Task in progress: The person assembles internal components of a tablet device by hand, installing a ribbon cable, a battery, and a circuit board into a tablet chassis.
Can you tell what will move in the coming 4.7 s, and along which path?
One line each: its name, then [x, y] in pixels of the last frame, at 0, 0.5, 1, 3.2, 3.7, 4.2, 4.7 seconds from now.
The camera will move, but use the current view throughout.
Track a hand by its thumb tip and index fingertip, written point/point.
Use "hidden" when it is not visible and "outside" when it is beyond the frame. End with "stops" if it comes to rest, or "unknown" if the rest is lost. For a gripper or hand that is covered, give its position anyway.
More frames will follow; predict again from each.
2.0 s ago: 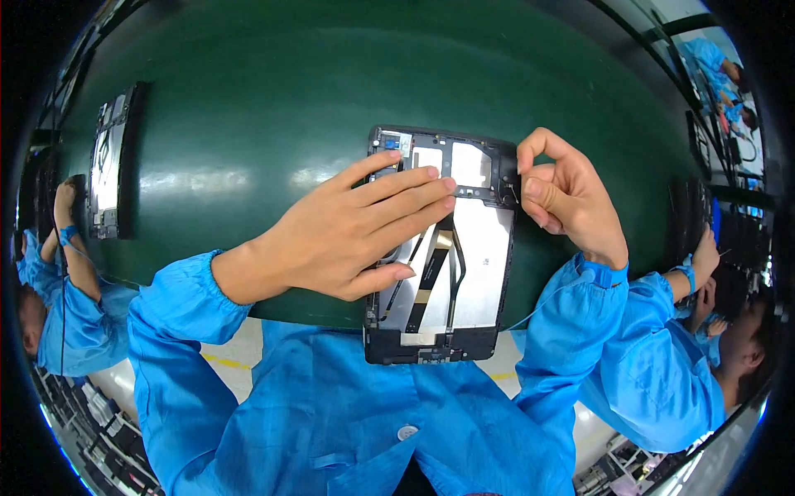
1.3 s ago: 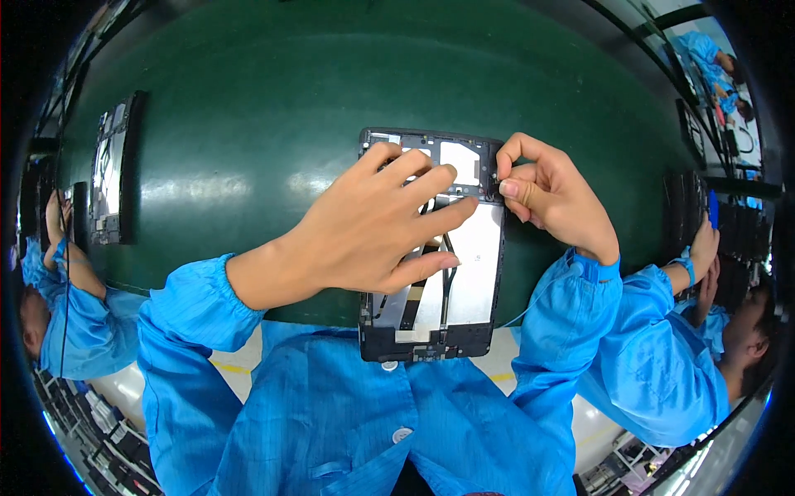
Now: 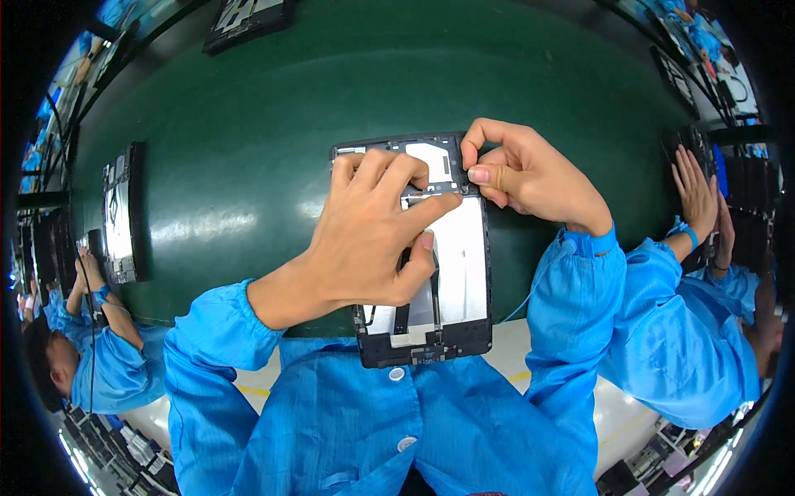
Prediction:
left hand: [417, 244]/[450, 199] [433, 256]/[453, 208] [425, 257]/[443, 214] [425, 237]/[457, 203] [430, 234]/[458, 200] [426, 244]/[453, 215] [312, 302]/[330, 279]
right hand: [464, 173]/[468, 170] [446, 143]/[449, 133] [429, 152]/[427, 140] [483, 198]/[417, 128] [484, 195]/[422, 118] [480, 208]/[420, 138] [488, 210]/[418, 153]

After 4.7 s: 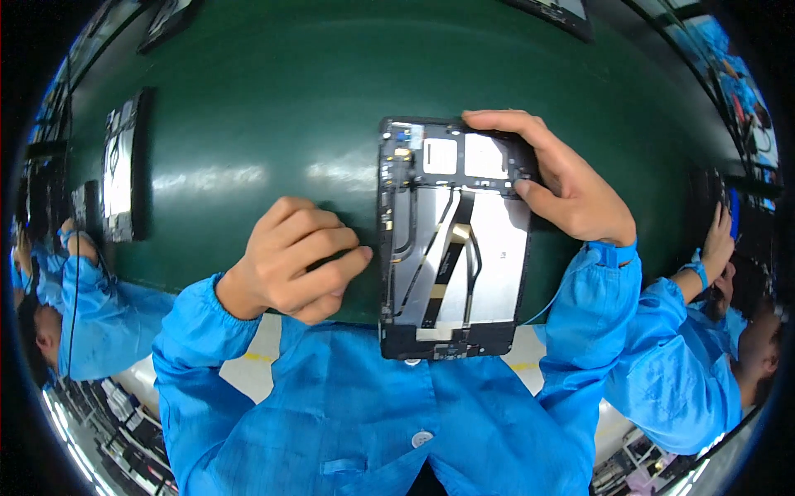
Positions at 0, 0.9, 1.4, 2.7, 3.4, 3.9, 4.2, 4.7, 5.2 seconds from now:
left hand: [338, 275]/[362, 252] [352, 276]/[386, 256] [352, 279]/[380, 263] [370, 288]/[389, 258] [369, 274]/[383, 243] [362, 264]/[379, 231] [365, 245]/[381, 213] [366, 224]/[383, 185] [366, 249]/[382, 204]
right hand: [533, 198]/[473, 128] [418, 224]/[404, 217] [427, 229]/[415, 228] [427, 207]/[419, 208] [418, 198]/[410, 194] [412, 195]/[408, 187] [415, 186]/[407, 177] [421, 172]/[421, 158] [423, 166]/[425, 158]

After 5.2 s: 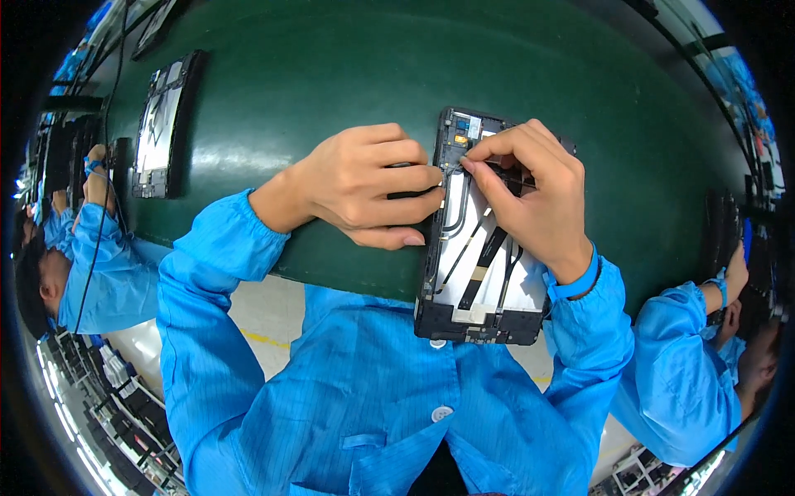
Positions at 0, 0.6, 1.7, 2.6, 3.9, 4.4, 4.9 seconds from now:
open black tablet chassis: [494, 229] [480, 237] [446, 233] [432, 213] outside outside outside
open black tablet chassis: hidden hidden hidden hidden [712, 113] [678, 92] [687, 78]
left hand: [416, 233]/[435, 193] [418, 201]/[433, 164] [416, 192]/[436, 168] [450, 329]/[484, 332] [529, 49]/[550, 18] [544, 54]/[562, 35] [535, 54]/[555, 41]
right hand: [478, 162]/[482, 155] [470, 168]/[473, 158] [462, 159]/[470, 153] [564, 109]/[571, 107] [624, 105]/[630, 101] [689, 105]/[685, 102] [686, 88]/[674, 76]

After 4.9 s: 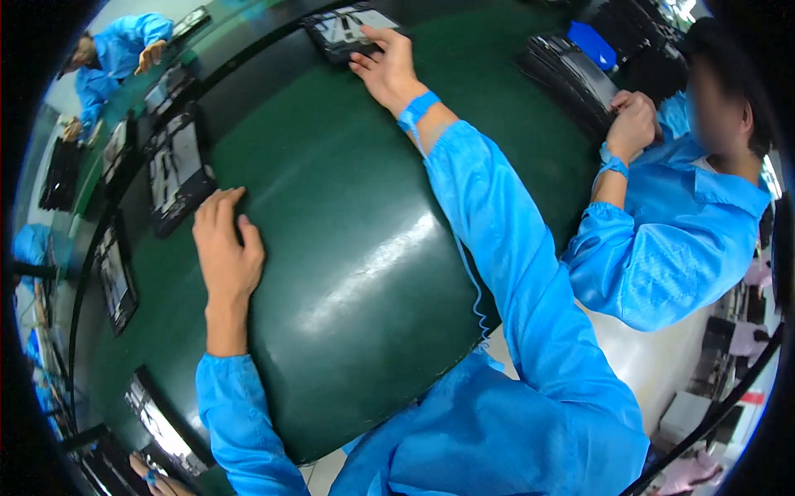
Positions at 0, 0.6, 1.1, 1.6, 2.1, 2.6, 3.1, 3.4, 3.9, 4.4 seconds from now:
open black tablet chassis: [353, 31] [299, 196] [349, 348] [376, 365] [354, 372] [351, 366] [364, 365] [365, 365] [368, 369] [368, 374]
left hand: [241, 217]/[240, 189] [234, 207]/[223, 182] [297, 236]/[295, 215] [318, 325]/[296, 272] [323, 338]/[301, 277] [322, 334]/[300, 269] [322, 326]/[312, 254] [322, 324]/[311, 252] [322, 322]/[312, 254] [325, 332]/[329, 305]
right hand: [372, 32]/[362, 32] [369, 246]/[345, 209] [389, 326]/[366, 306] [352, 282]/[353, 269] [338, 279]/[341, 270] [327, 269]/[334, 258] [346, 266]/[350, 256] [357, 274]/[356, 263] [377, 279]/[372, 273] [378, 279]/[372, 270]

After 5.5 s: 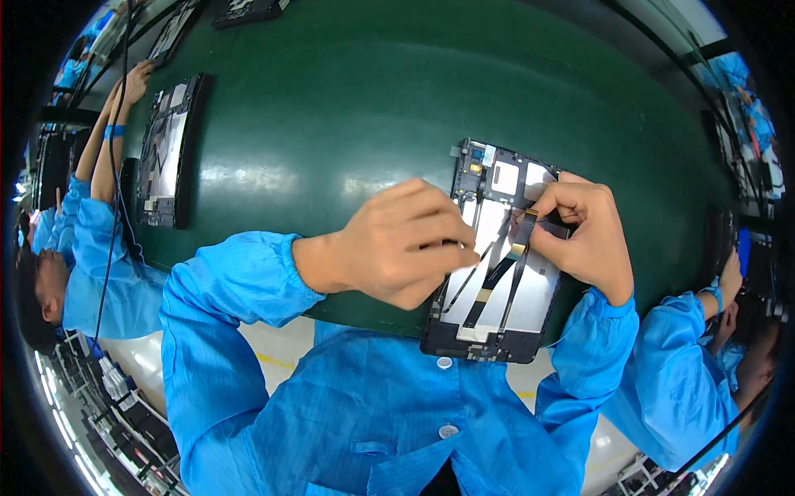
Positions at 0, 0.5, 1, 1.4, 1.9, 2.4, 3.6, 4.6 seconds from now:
left hand: [434, 261]/[468, 252] [453, 221]/[488, 196] [437, 210]/[459, 195] [428, 217]/[461, 198] [426, 219]/[453, 199] [444, 251]/[458, 202] [449, 264]/[456, 204] [464, 249]/[507, 248]
right hand: [534, 229]/[535, 214] [528, 227]/[531, 212] [534, 234]/[532, 218] [536, 228]/[535, 215] [535, 233]/[534, 226] [530, 235]/[530, 226] [552, 222]/[561, 219] [566, 225]/[572, 224]

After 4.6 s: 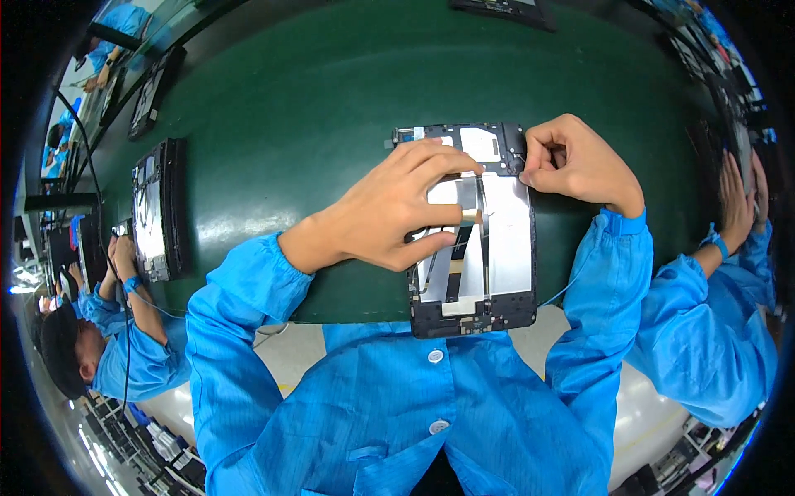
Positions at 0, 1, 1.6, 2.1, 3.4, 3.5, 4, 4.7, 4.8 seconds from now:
left hand: [433, 231]/[473, 219] [432, 192]/[470, 126] [437, 220]/[488, 136] [431, 214]/[463, 204] [424, 216]/[434, 205] [421, 225]/[431, 211] [429, 239]/[461, 223] [449, 244]/[498, 205] [458, 240]/[495, 200]
right hand: [530, 181]/[536, 179] [533, 184]/[541, 182] [536, 189]/[544, 187] [536, 189]/[545, 187] [532, 186]/[538, 181] [532, 190]/[539, 186] [531, 192]/[539, 190] [538, 195]/[545, 191] [538, 194]/[544, 189]

